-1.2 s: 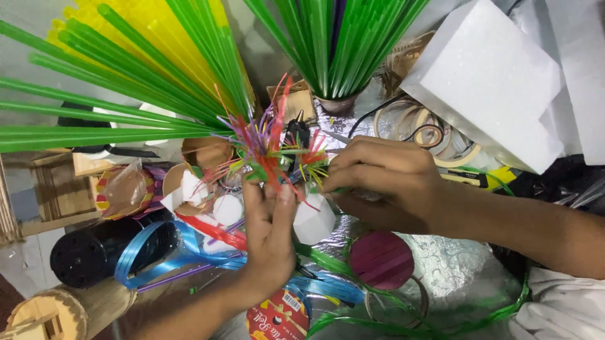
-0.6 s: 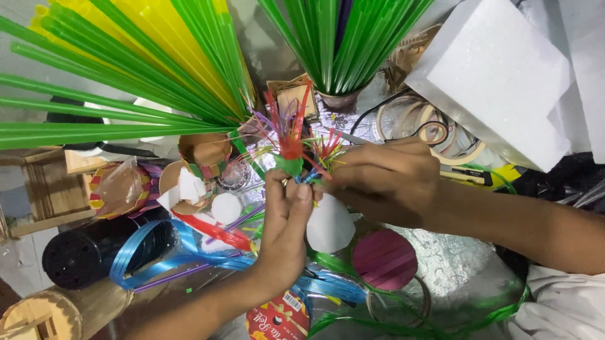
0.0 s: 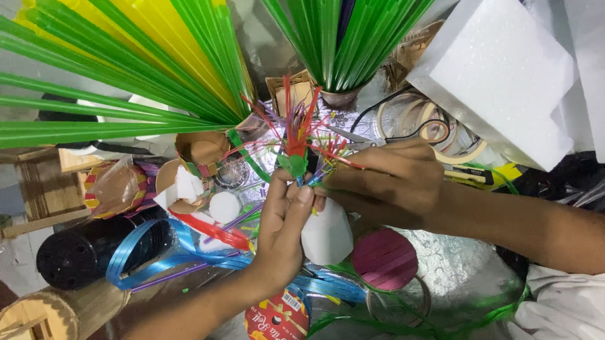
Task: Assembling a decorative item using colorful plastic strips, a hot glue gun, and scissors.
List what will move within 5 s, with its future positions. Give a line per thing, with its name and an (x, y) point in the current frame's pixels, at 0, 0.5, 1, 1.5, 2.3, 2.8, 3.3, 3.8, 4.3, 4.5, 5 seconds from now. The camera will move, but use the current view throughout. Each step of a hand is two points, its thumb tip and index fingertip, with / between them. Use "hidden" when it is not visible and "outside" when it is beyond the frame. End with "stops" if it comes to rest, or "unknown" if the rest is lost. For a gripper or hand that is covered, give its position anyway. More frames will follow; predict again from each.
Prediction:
plastic flower decoration on white foam base: (308, 189) (307, 188) (305, 188) (303, 189) (296, 188) (283, 186) (286, 190) (220, 221) (228, 189) (233, 180) (212, 176)
black hot glue gun: (310, 159) (310, 159) (310, 159) (310, 159) (310, 159) (310, 159) (300, 146) (313, 164) (396, 174) (397, 190) (378, 226)
long green plastic ribbon strip: (250, 161) (250, 161) (250, 161) (250, 161) (250, 161) (250, 161) (250, 161) (316, 215) (487, 207) (460, 240) (482, 218)
left hand: (305, 190)/(305, 186) (302, 189)/(300, 192) (302, 191)/(299, 195) (299, 191)/(297, 198) (289, 194)/(295, 181) (274, 196)/(279, 164) (279, 201)/(280, 187) (225, 228)/(248, 205) (218, 202)/(215, 165) (232, 183)/(233, 166) (207, 187)/(209, 156)
right hand: (332, 198)/(331, 181) (334, 199)/(335, 187) (333, 205)/(344, 195) (328, 202)/(339, 193) (368, 211)/(369, 197) (334, 178)/(352, 163) (321, 193)/(325, 148) (326, 180)/(330, 150) (350, 176)/(371, 169) (354, 214)/(337, 179) (349, 212)/(329, 199)

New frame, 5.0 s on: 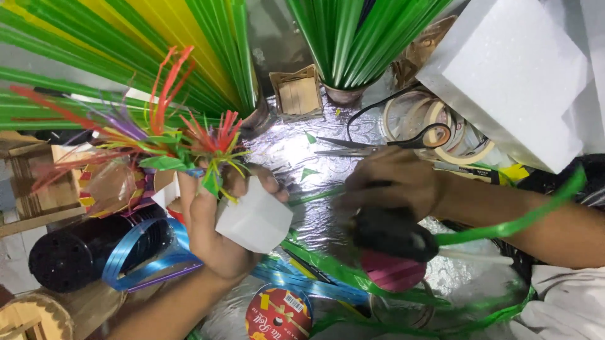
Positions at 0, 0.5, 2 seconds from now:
plastic flower decoration on white foam base: (216, 178) (261, 181) (287, 182)
black hot glue gun: (392, 234) (368, 217) (357, 206)
long green plastic ribbon strip: (506, 229) (511, 228) (491, 223)
left hand: (210, 189)/(212, 156) (260, 186)/(266, 168) (282, 187)/(288, 160)
right hand: (357, 216)/(336, 201) (363, 198)/(346, 188) (355, 189)/(345, 181)

